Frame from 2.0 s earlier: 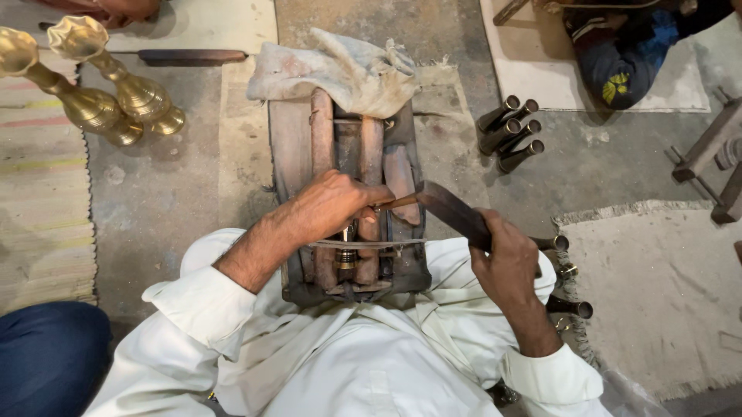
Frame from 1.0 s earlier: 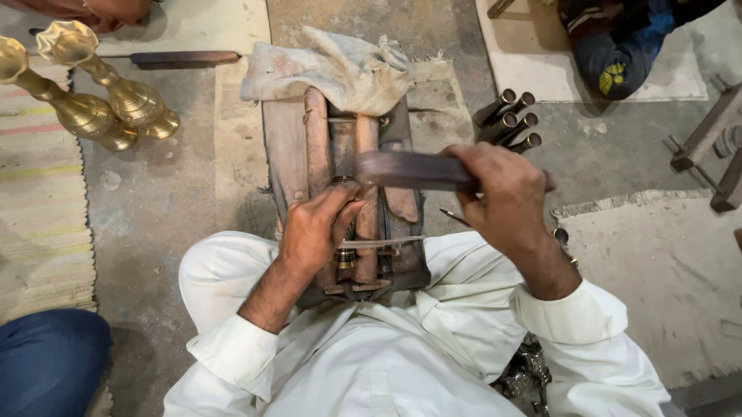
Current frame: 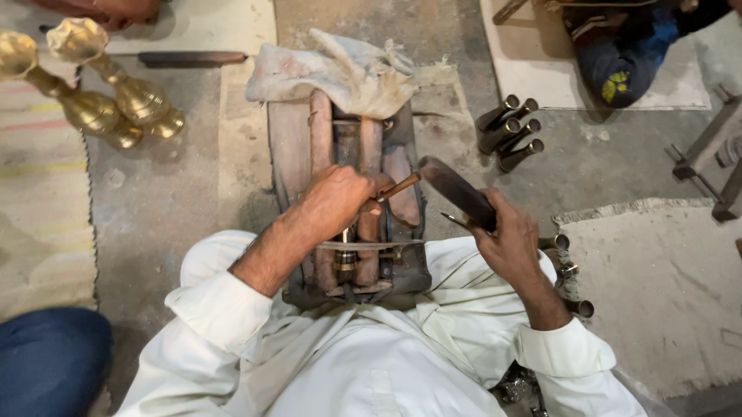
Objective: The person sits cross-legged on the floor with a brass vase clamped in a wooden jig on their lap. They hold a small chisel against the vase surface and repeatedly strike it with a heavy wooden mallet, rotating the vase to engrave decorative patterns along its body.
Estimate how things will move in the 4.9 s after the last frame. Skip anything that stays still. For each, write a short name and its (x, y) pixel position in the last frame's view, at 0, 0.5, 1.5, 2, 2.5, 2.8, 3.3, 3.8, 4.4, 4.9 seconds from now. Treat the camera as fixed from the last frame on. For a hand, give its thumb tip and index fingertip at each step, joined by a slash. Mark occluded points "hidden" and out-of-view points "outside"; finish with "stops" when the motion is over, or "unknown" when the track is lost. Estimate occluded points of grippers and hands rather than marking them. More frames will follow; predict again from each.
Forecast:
dark wooden mallet bar: (475, 208) (494, 198) (458, 180) (478, 166) (507, 143) (488, 178) (486, 200) (484, 182) (462, 144) (382, 168)
small chisel: (392, 191) (394, 190) (349, 182) (366, 180) (369, 182) (374, 185) (379, 183) (371, 185) (356, 181) (285, 203)
left hand: (381, 210)/(383, 191) (379, 208)/(388, 186) (359, 197)/(346, 178) (365, 194)/(362, 173) (368, 196)/(359, 184) (370, 199)/(366, 182) (370, 198)/(377, 177) (362, 200)/(362, 184) (356, 197)/(349, 177) (308, 218)/(298, 204)
right hand: (471, 216)/(481, 193) (469, 221)/(482, 202) (456, 189)/(460, 161) (479, 180)/(469, 147) (480, 172)/(490, 146) (488, 190)/(485, 159) (480, 205)/(487, 179) (486, 188)/(479, 158) (467, 159)/(451, 127) (370, 196)/(382, 172)

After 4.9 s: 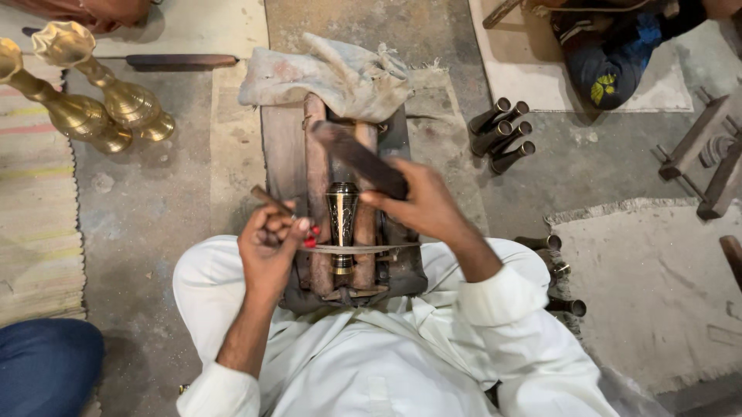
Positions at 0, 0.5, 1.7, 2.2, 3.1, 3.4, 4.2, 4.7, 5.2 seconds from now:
dark wooden mallet bar: (377, 171) (338, 181) (430, 217) (476, 210) (473, 207) (410, 225) (360, 172) (429, 196) (465, 167)
small chisel: (279, 207) (267, 247) (365, 181) (385, 190) (354, 177) (300, 212) (294, 227) (351, 179) (354, 184)
left hand: (303, 222)/(292, 208) (287, 262)/(278, 245) (360, 201)/(362, 173) (372, 205)/(379, 184) (348, 197)/(352, 172) (319, 232)/(313, 211) (313, 251)/(306, 227) (352, 198)/(347, 172) (352, 197)/(349, 180)
right hand: (365, 200)/(377, 175) (311, 200)/(337, 179) (418, 232)/(412, 217) (470, 221)/(476, 188) (462, 224)/(468, 197) (396, 249)/(399, 231) (345, 197)/(353, 183) (419, 216)/(414, 189) (466, 180)/(456, 147)

